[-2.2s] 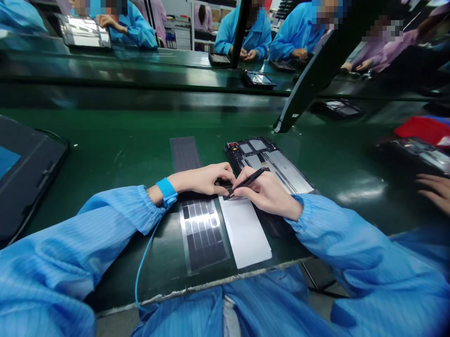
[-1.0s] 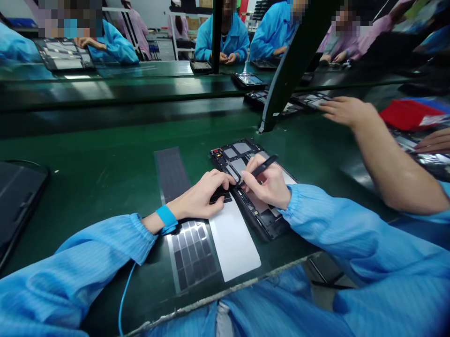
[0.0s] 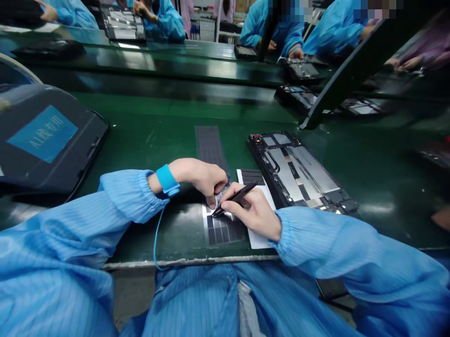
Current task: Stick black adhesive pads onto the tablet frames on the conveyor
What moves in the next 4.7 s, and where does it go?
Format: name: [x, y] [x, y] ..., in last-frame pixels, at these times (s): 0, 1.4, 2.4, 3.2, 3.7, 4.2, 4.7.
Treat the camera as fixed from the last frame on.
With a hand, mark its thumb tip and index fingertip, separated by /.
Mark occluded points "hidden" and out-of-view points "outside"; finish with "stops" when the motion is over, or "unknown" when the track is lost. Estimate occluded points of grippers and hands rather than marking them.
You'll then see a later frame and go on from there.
black tweezers: [235, 198] [283, 140] [285, 135] [310, 133] [317, 134] [306, 135] [305, 136]
black tablet frame: [299, 173] [299, 173] [299, 173] [315, 182] [320, 166] [183, 96] [174, 72]
left hand: [211, 203]/[216, 199] [254, 186]/[259, 187] [254, 189]/[262, 194] [286, 166]/[260, 170] [286, 137]/[271, 128] [180, 85]/[178, 87] [269, 166]/[272, 162]
right hand: [221, 203]/[221, 207] [271, 138]/[277, 148] [276, 136]/[280, 144] [306, 126]/[310, 137] [314, 126]/[314, 136] [301, 129]/[305, 139] [296, 134]/[303, 144]

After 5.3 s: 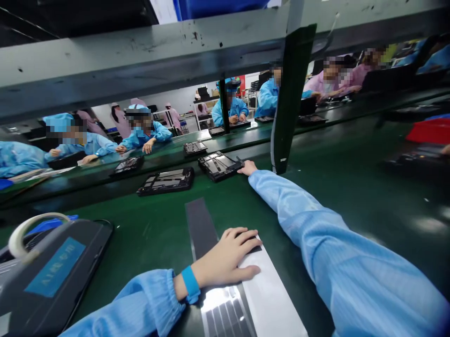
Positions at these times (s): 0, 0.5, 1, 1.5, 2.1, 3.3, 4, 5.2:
black tweezers: hidden hidden [239, 162] [389, 242] [271, 242] [290, 216] [299, 225] [236, 296]
black tablet frame: [220, 166] [204, 166] [215, 170] [300, 232] [289, 240] stops
left hand: [260, 274]/[265, 246] [259, 271]/[264, 246] [259, 270]/[263, 246] [257, 261]/[251, 246] [244, 250]/[247, 251] [252, 242]/[252, 241] [257, 254]/[265, 257] [211, 317]/[229, 276]
right hand: [238, 169]/[239, 166] [215, 166]/[216, 167] [234, 163]/[233, 167] [367, 245]/[362, 245] [261, 253]/[254, 247] [272, 218]/[285, 227] [277, 222]/[288, 231] [217, 317]/[224, 316]

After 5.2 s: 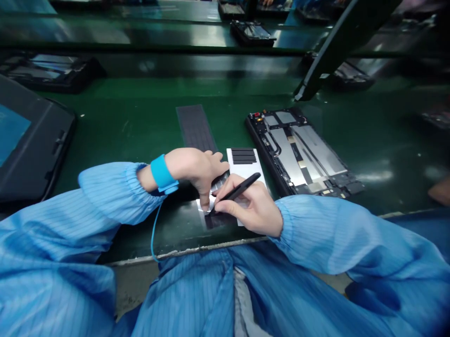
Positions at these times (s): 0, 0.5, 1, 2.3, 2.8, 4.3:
black tweezers: [236, 192] [286, 116] [283, 117] [290, 114] [288, 112] [324, 124]
black tablet frame: [299, 154] [299, 154] [299, 154] [299, 154] [299, 154] [218, 52]
white sheet with black strips: [247, 185] [247, 185] [247, 185] [254, 193] [258, 196] [258, 196]
left hand: [201, 205]/[220, 182] [261, 148]/[259, 143] [254, 165]/[257, 158] [251, 173]/[262, 179] [258, 184]/[271, 183] [183, 42]/[187, 46]
right hand: [215, 204]/[220, 205] [273, 117]/[278, 126] [268, 118]/[274, 128] [276, 113]/[281, 121] [276, 112]/[279, 121] [316, 104]/[320, 121]

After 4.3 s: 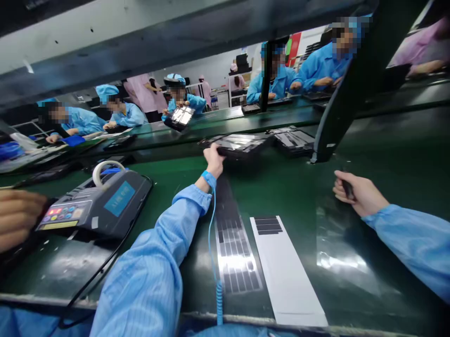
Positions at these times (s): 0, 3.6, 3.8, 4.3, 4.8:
black tweezers: [347, 188] hidden outside outside [378, 234]
black tablet frame: [239, 145] [198, 155] [198, 155] [198, 155] hidden
black tablet frame: [295, 140] [378, 223] [417, 260] [386, 251] [372, 223]
clear sheet of black pads: [232, 236] [232, 236] [229, 230] [260, 224] [260, 228]
left hand: [219, 142]/[221, 144] [259, 202]/[250, 193] [236, 205]/[233, 190] [279, 201]/[279, 190] [313, 245]/[321, 237]
right hand: [330, 171]/[342, 186] outside outside outside [342, 234]/[344, 236]

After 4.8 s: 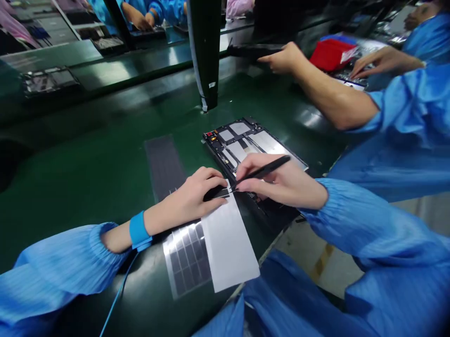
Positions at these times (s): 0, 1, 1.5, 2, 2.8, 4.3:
black tweezers: [260, 172] [269, 142] [266, 152] [275, 162] [193, 176] [232, 142]
left hand: [226, 201]/[229, 188] [229, 208]/[223, 193] [224, 187]/[216, 188] [211, 192]/[217, 190] [177, 196]/[183, 176] [221, 188]/[216, 187]
right hand: [240, 188]/[241, 185] [244, 150]/[257, 157] [242, 153]/[255, 162] [243, 165]/[256, 174] [178, 194]/[188, 191] [217, 139]/[229, 150]

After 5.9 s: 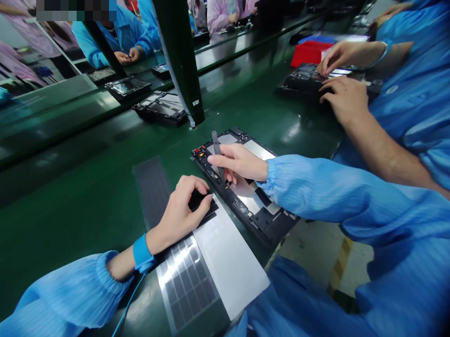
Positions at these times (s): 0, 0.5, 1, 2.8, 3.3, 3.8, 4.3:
black tweezers: [219, 157] [217, 153] [219, 150] [253, 132] [239, 125] [148, 122] hidden
black tablet frame: [246, 189] [246, 189] [246, 189] [258, 175] [120, 193] outside outside
black tablet frame: [162, 108] [162, 108] [162, 108] [162, 108] [162, 108] [95, 140] [57, 151]
left hand: [210, 196]/[207, 197] [212, 208]/[209, 212] [212, 211]/[212, 219] [223, 148]/[206, 156] unknown
right hand: [203, 157]/[216, 163] [205, 153]/[215, 161] [207, 152]/[217, 160] [243, 118]/[254, 133] [227, 119]/[236, 126] [140, 122]/[143, 126] [190, 114]/[206, 122]

